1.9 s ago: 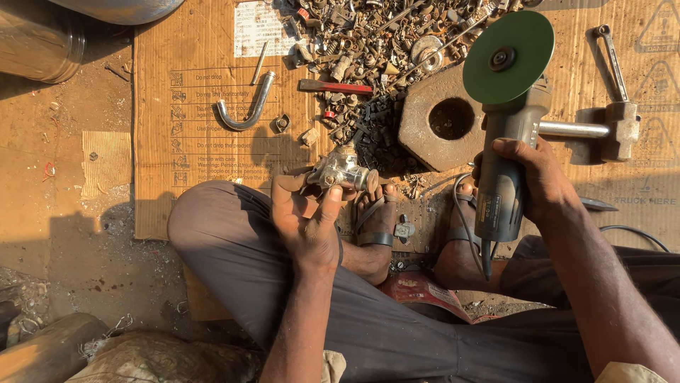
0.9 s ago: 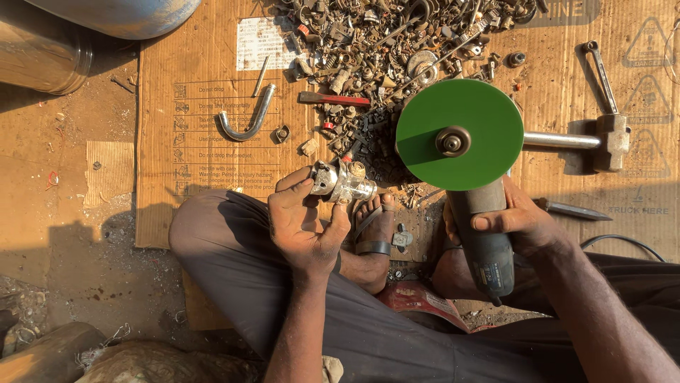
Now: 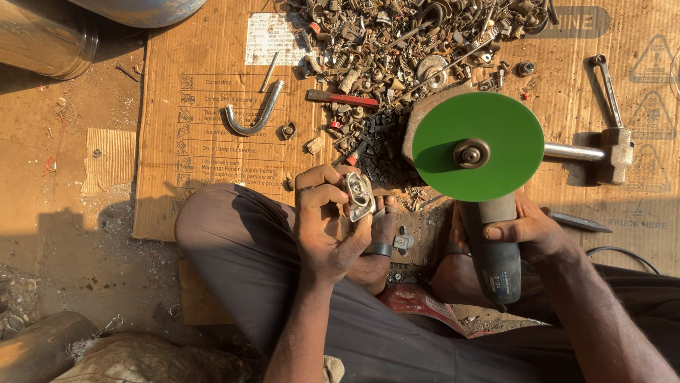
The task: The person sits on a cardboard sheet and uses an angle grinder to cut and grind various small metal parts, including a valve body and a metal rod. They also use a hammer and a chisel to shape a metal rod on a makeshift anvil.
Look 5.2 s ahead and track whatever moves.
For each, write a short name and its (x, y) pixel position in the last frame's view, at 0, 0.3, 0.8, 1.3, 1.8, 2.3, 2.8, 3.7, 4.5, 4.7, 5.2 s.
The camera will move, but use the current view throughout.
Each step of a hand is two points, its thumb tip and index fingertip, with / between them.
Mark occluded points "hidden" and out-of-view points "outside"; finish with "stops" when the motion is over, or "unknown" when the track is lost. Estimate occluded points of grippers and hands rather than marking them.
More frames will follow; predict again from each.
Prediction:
angle grinder with green disc: (488, 202) (472, 215) (465, 227) (465, 224) (485, 210) (496, 191) (503, 181) (498, 183) (492, 181) (494, 182) (499, 176)
chrome valve body: (358, 196) (360, 196) (373, 207) (373, 208) (364, 243) (361, 244) (351, 199) (364, 189) stops
left hand: (368, 213)/(344, 194) (367, 217)/(351, 194) (375, 227)/(364, 204) (376, 231)/(361, 200) (357, 267)/(340, 240) (355, 270)/(338, 236) (355, 229)/(346, 166) (374, 206)/(355, 161) (357, 197)/(347, 163) (354, 201)/(345, 162) (362, 202)/(342, 168)
right hand: (486, 232)/(458, 199) (475, 251)/(449, 212) (469, 257)/(445, 200) (466, 256)/(443, 210) (484, 244)/(456, 220) (499, 226)/(462, 193) (502, 215)/(469, 185) (498, 212)/(466, 183) (495, 212)/(466, 183) (496, 211)/(467, 182) (495, 205)/(467, 183)

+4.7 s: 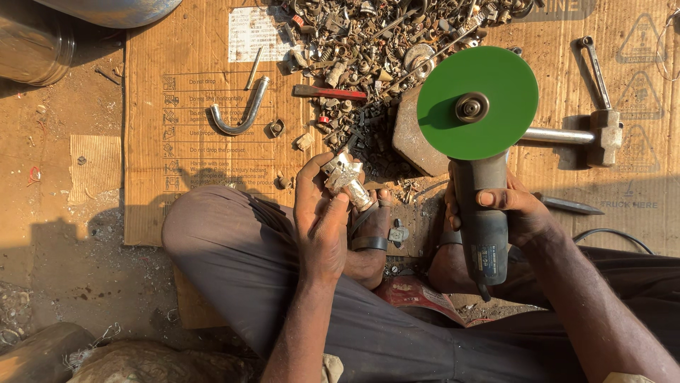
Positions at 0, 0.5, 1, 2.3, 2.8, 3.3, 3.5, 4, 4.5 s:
angle grinder with green disc: (479, 170) (484, 164) (488, 140) (452, 180) (454, 177) (457, 168) (480, 154) (510, 130) (513, 138)
chrome valve body: (346, 179) (351, 178) (379, 122) (395, 152) (396, 146) (393, 138) (395, 144) (402, 133) (421, 131)
left hand: (343, 195)/(332, 157) (351, 196)/(329, 162) (379, 132)/(363, 124) (381, 155)/(386, 137) (382, 155)/(387, 139) (392, 147)/(388, 133) (398, 151)/(389, 131) (397, 161)/(381, 103) (416, 159)/(402, 108)
right hand: (483, 199)/(453, 172) (481, 193)/(454, 172) (483, 164)/(462, 150) (442, 191)/(451, 176) (444, 190)/(453, 179) (448, 183)/(454, 175) (467, 160)/(470, 164) (504, 133)/(490, 140) (503, 144)/(498, 146)

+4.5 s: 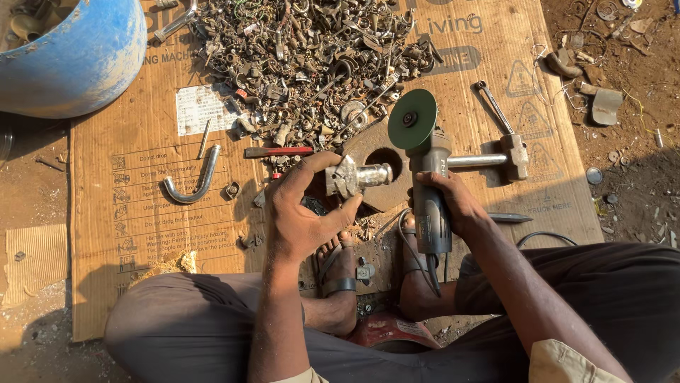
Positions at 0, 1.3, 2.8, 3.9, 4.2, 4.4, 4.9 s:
angle grinder with green disc: (428, 172) (459, 160) (439, 174) stops
chrome valve body: (355, 177) (342, 200) (352, 191) (483, 0) hidden hidden hidden
left hand: (355, 200)/(336, 160) (451, 258)/(459, 219) (345, 207)/(342, 183) (419, 122)/(393, 57) (402, 156)/(409, 107) (309, 212)/(312, 185) (314, 213)/(319, 187)
right hand: (422, 178)/(419, 181) (455, 155)/(450, 158) (431, 170)/(421, 177) (429, 176)/(416, 180) (428, 177)/(418, 182) (433, 174)/(421, 178) (427, 176)/(421, 182)

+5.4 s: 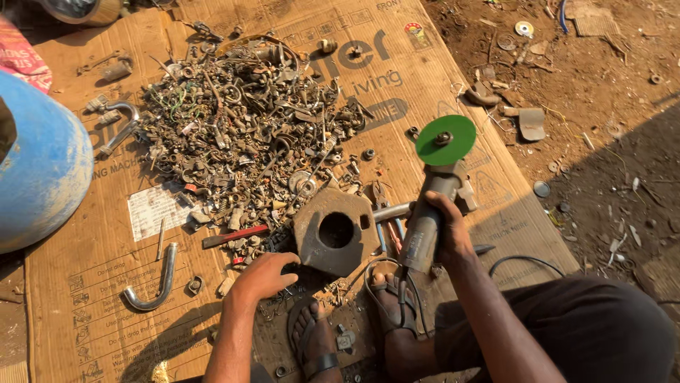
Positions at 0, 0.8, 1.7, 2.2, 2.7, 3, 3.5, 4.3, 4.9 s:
angle grinder with green disc: (436, 197) (442, 180) (413, 188) (424, 190) (419, 196) (411, 190) (402, 187) (380, 239) (374, 237)
long thin metal rod with knob end: (316, 170) (308, 170) (277, 246) (245, 265) (245, 265) (245, 265) (263, 255) (340, 305) (324, 295)
left hand: (297, 274)/(297, 255) (300, 184)/(301, 181) (277, 244)/(278, 244) (384, 255)/(384, 248) (417, 272)/(402, 238) (354, 257)/(357, 242) (267, 241)/(261, 242) (351, 280)/(363, 284) (354, 278)/(362, 282)
right hand: (435, 192)/(422, 197) (440, 180)/(426, 182) (411, 192)/(395, 199) (419, 190)/(406, 190) (416, 194)/(402, 200) (408, 196)/(396, 203) (397, 193)/(387, 202) (371, 253)/(375, 236) (364, 252)/(371, 234)

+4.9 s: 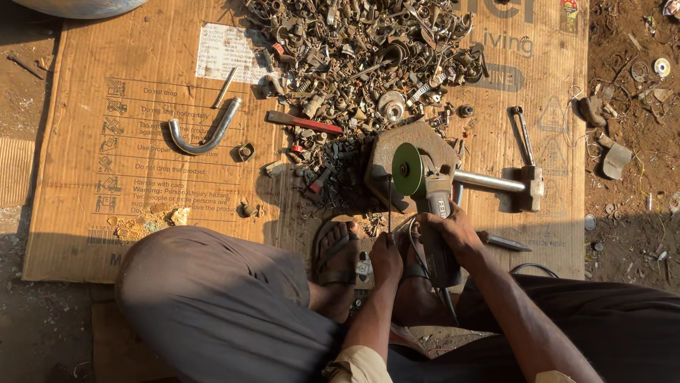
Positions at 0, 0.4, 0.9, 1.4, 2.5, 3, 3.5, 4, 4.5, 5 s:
angle grinder with green disc: (437, 207) (435, 209) (434, 208) (436, 205) (471, 186) (466, 191) (459, 190) stops
long thin metal rod with knob end: (389, 239) (387, 241) (389, 239) (387, 236) (456, 260) (394, 317) (396, 317) (403, 317) (420, 318) (436, 320)
left hand: (389, 235)/(392, 241) (389, 236)/(393, 241) (389, 234)/(399, 242) (389, 234)/(395, 236) (414, 273)/(423, 284) (369, 353)/(382, 356) (373, 356)/(388, 365) (368, 360)/(382, 342) (385, 358)/(400, 374) (395, 355)/(409, 371)
right hand: (424, 217)/(431, 203) (423, 219)/(428, 207) (419, 219)/(429, 206) (419, 218)/(426, 207) (469, 186)/(456, 190) (458, 193)/(453, 190) (452, 194)/(448, 191) stops

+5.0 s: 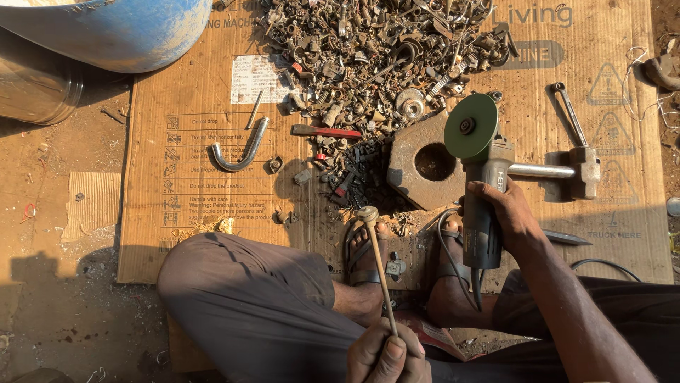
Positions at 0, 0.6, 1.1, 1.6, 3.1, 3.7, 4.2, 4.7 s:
angle grinder with green disc: (484, 181) (485, 172) (460, 196) (456, 203) stops
long thin metal rod with knob end: (386, 297) (402, 227) (412, 237) (413, 239) (417, 241) stops
left hand: (397, 338)/(413, 354) (400, 225)/(403, 229) (410, 236)/(417, 234) (410, 232)/(412, 233) (411, 239)/(410, 240) (410, 236)/(408, 240) (409, 244)/(409, 246) (411, 241)/(412, 239)
right hand: (473, 185)/(475, 183) (474, 181)/(477, 178) (445, 206)/(455, 197) (445, 213)/(456, 203) (445, 211)/(454, 204) stops

